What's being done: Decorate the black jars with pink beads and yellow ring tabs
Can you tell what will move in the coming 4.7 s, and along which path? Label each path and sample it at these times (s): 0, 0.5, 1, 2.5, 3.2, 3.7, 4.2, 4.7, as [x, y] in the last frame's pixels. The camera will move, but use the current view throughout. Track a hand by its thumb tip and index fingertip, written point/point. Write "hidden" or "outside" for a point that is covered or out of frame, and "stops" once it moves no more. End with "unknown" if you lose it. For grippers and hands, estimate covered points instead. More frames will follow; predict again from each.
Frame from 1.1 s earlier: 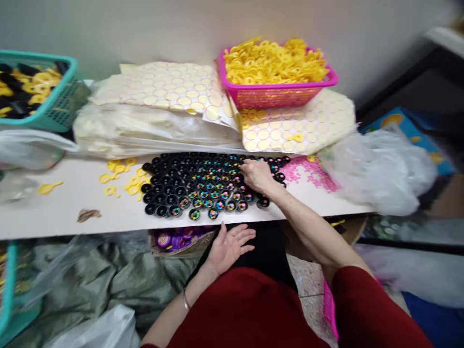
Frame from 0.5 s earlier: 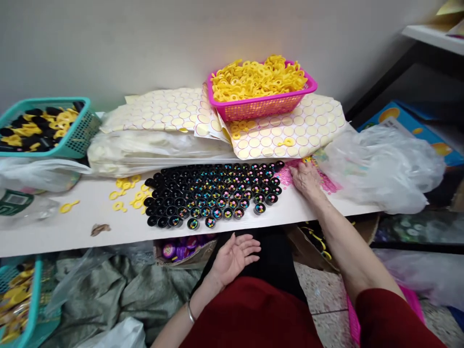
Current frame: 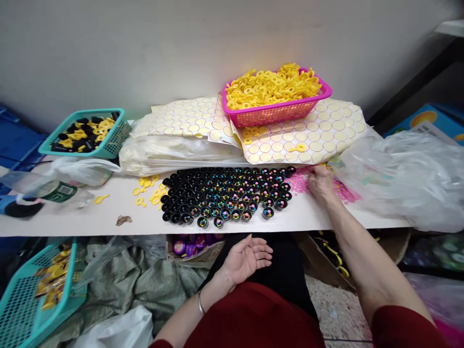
pinch of pink beads: [310, 174] [260, 223] [259, 225] [257, 241] [248, 232] [251, 232] [254, 206] [254, 177]
left hand: [250, 235]/[266, 242] [254, 208]/[273, 213] [252, 213]/[264, 217] [254, 227]/[265, 229] [231, 213]/[256, 217] [242, 218]/[258, 225] [239, 217]/[256, 223] [264, 247]/[273, 257]
right hand: [312, 173]/[306, 173] [272, 231]/[258, 230] [268, 228]/[256, 224] [256, 170]/[256, 173] [251, 236]/[245, 237] [258, 230]/[252, 231] [254, 207]/[250, 208] [252, 175]/[252, 177]

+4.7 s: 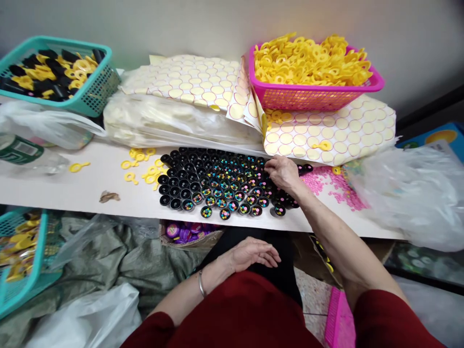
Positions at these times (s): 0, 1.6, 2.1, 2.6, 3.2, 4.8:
handful of yellow ring tabs: hidden hidden [288, 80] [309, 57] [361, 176] [333, 195]
right hand: [266, 166]/[263, 168] [269, 80]/[278, 70] [273, 89]/[279, 71] [302, 41]/[306, 36] [360, 169]/[370, 163] unknown

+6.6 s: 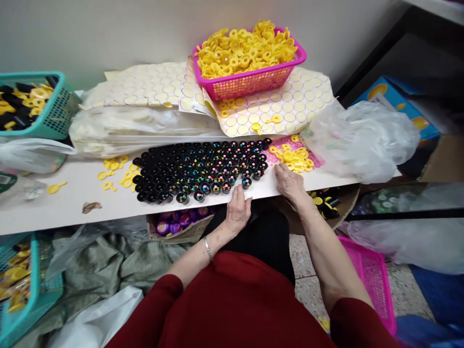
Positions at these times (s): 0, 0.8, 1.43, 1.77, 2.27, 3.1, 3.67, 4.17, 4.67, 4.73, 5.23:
black jar with beads: [246, 182] [257, 188] [254, 187] [253, 189] [257, 188] stops
yellow ring tab: hidden [274, 182] [261, 185] [255, 186] [259, 186] stops
left hand: [249, 197]/[242, 184] [260, 191]/[257, 183] [255, 190]/[256, 182] [253, 190]/[257, 185] [255, 180]/[257, 182] [258, 178]/[258, 184] [257, 178]/[259, 183] [258, 178]/[257, 184] [257, 176]/[256, 186] [256, 177]/[255, 186] [258, 183]/[258, 185]
right hand: [277, 175]/[273, 169] [271, 183]/[276, 177] [258, 187]/[260, 175] [254, 188]/[252, 176] [256, 187]/[255, 171] [262, 177]/[257, 187] [261, 175]/[257, 186] [260, 176]/[259, 182] stops

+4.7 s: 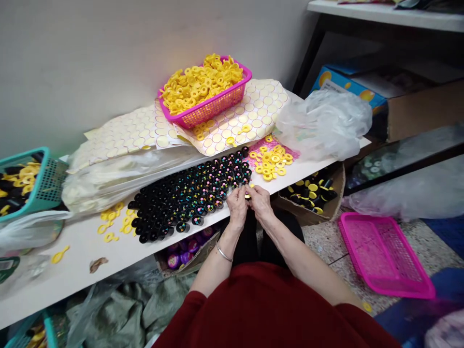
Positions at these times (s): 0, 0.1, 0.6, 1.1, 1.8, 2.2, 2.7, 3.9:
black jar with beads: [247, 198] [247, 198] [249, 199] [247, 199] [262, 216] [301, 199] hidden hidden
black jar with beads: [246, 181] [246, 181] [246, 181] [246, 181] [246, 181] [246, 181] [245, 179] [252, 188]
yellow ring tab: [248, 194] [248, 194] [249, 195] [246, 196] [263, 211] [300, 195] hidden hidden
left hand: [244, 186]/[247, 194] [243, 186]/[246, 194] [247, 192]/[248, 192] [252, 197]/[253, 192] [266, 217]/[269, 213] [252, 201]/[254, 190] [253, 184]/[248, 182] [252, 188]/[253, 190]
right hand: [245, 184]/[251, 194] [245, 185]/[251, 194] [244, 184]/[249, 192] [248, 194]/[247, 193] [258, 220]/[255, 211] [288, 196]/[293, 188] unknown

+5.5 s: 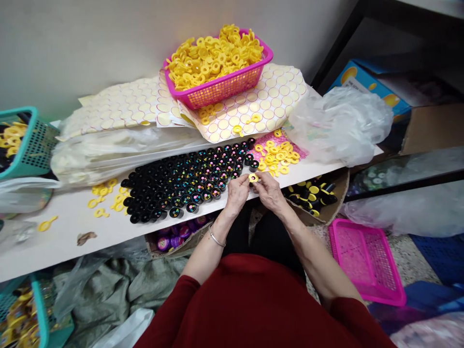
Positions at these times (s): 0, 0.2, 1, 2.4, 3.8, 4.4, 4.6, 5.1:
black jar with beads: [252, 182] [252, 181] [252, 186] [279, 221] [290, 222] [307, 200] [302, 199] hidden
yellow ring tab: [253, 178] [252, 178] [252, 182] [278, 212] [288, 219] [304, 197] [298, 199] hidden
right hand: [253, 181]/[251, 176] [254, 175]/[251, 177] [252, 173]/[251, 177] [283, 231]/[280, 207] [282, 223]/[280, 210] [296, 193]/[299, 188] [298, 197]/[302, 195] [264, 176]/[265, 175]

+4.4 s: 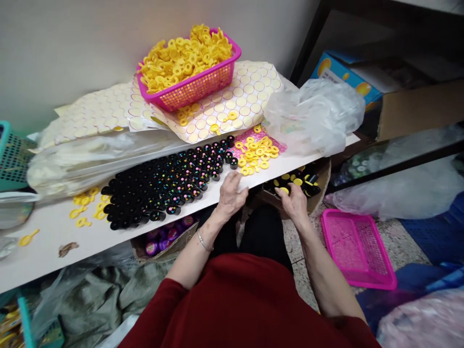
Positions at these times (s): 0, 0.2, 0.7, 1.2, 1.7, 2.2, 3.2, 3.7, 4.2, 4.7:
black jar with beads: [233, 163] [233, 164] [234, 168] [234, 179] [237, 181] [235, 182] [234, 190] [243, 216] [246, 220] [267, 185]
yellow ring tab: hidden hidden hidden [244, 167] [236, 178] [236, 179] [235, 185] [244, 211] [247, 216] [265, 180]
left hand: [249, 186]/[245, 174] [238, 168]/[233, 164] [236, 168]/[234, 168] [237, 182]/[235, 176] [235, 184]/[237, 174] [232, 172]/[237, 179] [245, 192]/[241, 184] [248, 221]/[251, 209] [251, 224]/[255, 218] [234, 192]/[229, 183]
right hand: [274, 187]/[280, 182] [280, 191]/[285, 188] [243, 173]/[245, 172] [242, 169]/[246, 167] [233, 182]/[233, 177] [232, 181]/[232, 176] [237, 181]/[241, 183] [241, 202]/[241, 204] [243, 220]/[239, 210] [258, 183]/[265, 176]

